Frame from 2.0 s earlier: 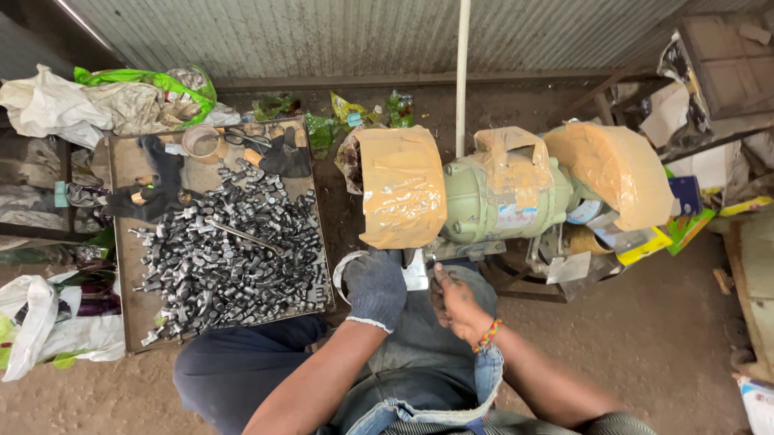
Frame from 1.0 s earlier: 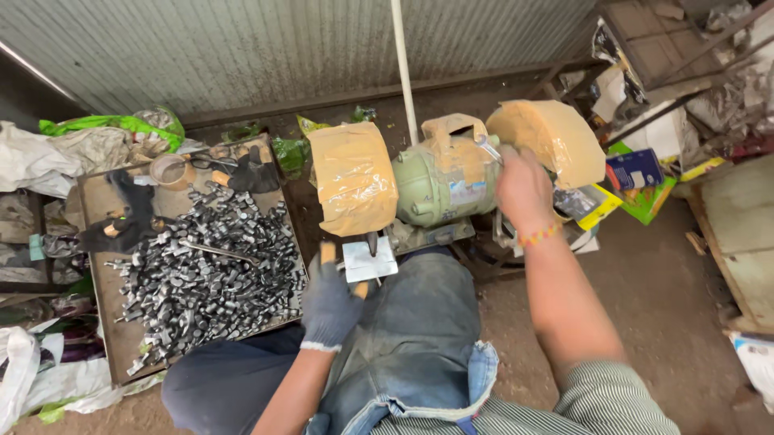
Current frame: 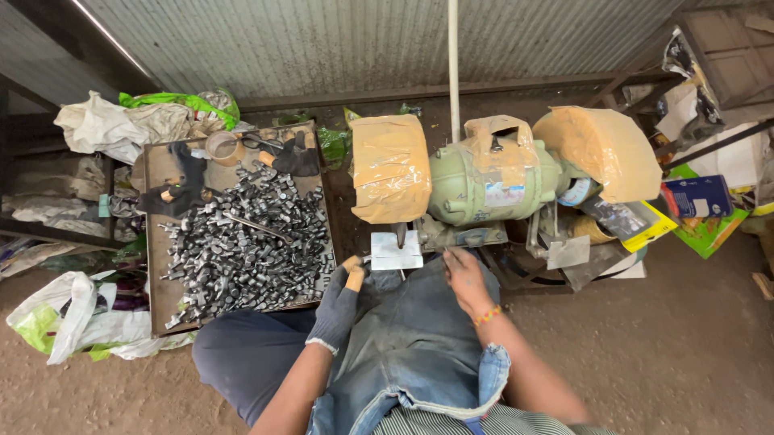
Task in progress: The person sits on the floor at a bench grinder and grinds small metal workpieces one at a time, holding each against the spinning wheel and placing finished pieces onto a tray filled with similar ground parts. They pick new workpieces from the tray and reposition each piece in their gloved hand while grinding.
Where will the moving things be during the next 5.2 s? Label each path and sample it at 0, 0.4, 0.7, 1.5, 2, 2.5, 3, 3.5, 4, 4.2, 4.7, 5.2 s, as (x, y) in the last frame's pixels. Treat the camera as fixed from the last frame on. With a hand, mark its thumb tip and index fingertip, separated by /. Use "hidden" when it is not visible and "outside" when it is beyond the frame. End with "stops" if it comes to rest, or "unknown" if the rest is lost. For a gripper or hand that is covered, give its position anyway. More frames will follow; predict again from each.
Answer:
left hand: (359, 269)/(361, 261) (378, 236)/(372, 228) (378, 243)/(374, 235) (379, 237)/(376, 241) stops
right hand: (444, 250)/(438, 255) (443, 235)/(433, 228) (438, 221)/(426, 212) (445, 229)/(431, 225) (429, 235)/(432, 233) (428, 231)/(432, 225) (424, 234)/(431, 227) (425, 239)/(427, 233) (425, 237)/(423, 233) (437, 241)/(433, 234) (431, 238)/(421, 238) (432, 227)/(424, 224)

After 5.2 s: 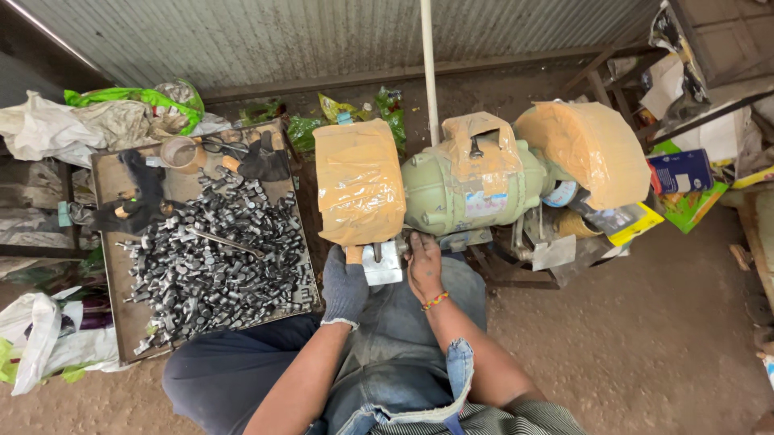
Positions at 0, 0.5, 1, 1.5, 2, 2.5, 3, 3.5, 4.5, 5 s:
left hand: (357, 243)/(354, 242) (356, 243)/(353, 243) (357, 251)/(372, 233) (379, 262)/(383, 246) (371, 252)/(379, 237) (368, 251)/(379, 238) (385, 262)/(384, 245) (387, 264)/(384, 248) (384, 258)/(387, 240) (362, 245)/(376, 234)

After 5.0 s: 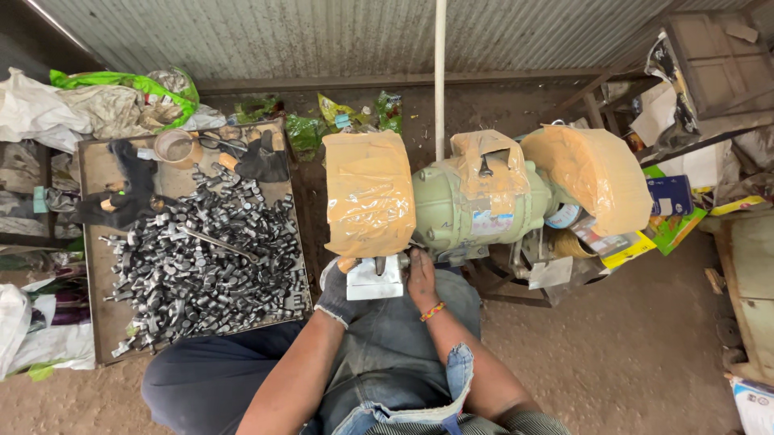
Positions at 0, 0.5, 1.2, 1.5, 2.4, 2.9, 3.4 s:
left hand: (361, 253)/(376, 242) (381, 269)/(383, 249) (380, 270)/(383, 250) (381, 268)/(384, 252) (382, 276)/(379, 252) (384, 255)/(391, 239) (395, 232)/(406, 214)
right hand: (413, 241)/(398, 244) (409, 234)/(396, 235) (410, 238)/(396, 238) (409, 237)/(394, 240) (406, 239)/(397, 238) (423, 249)/(411, 250) (433, 251)/(423, 261)

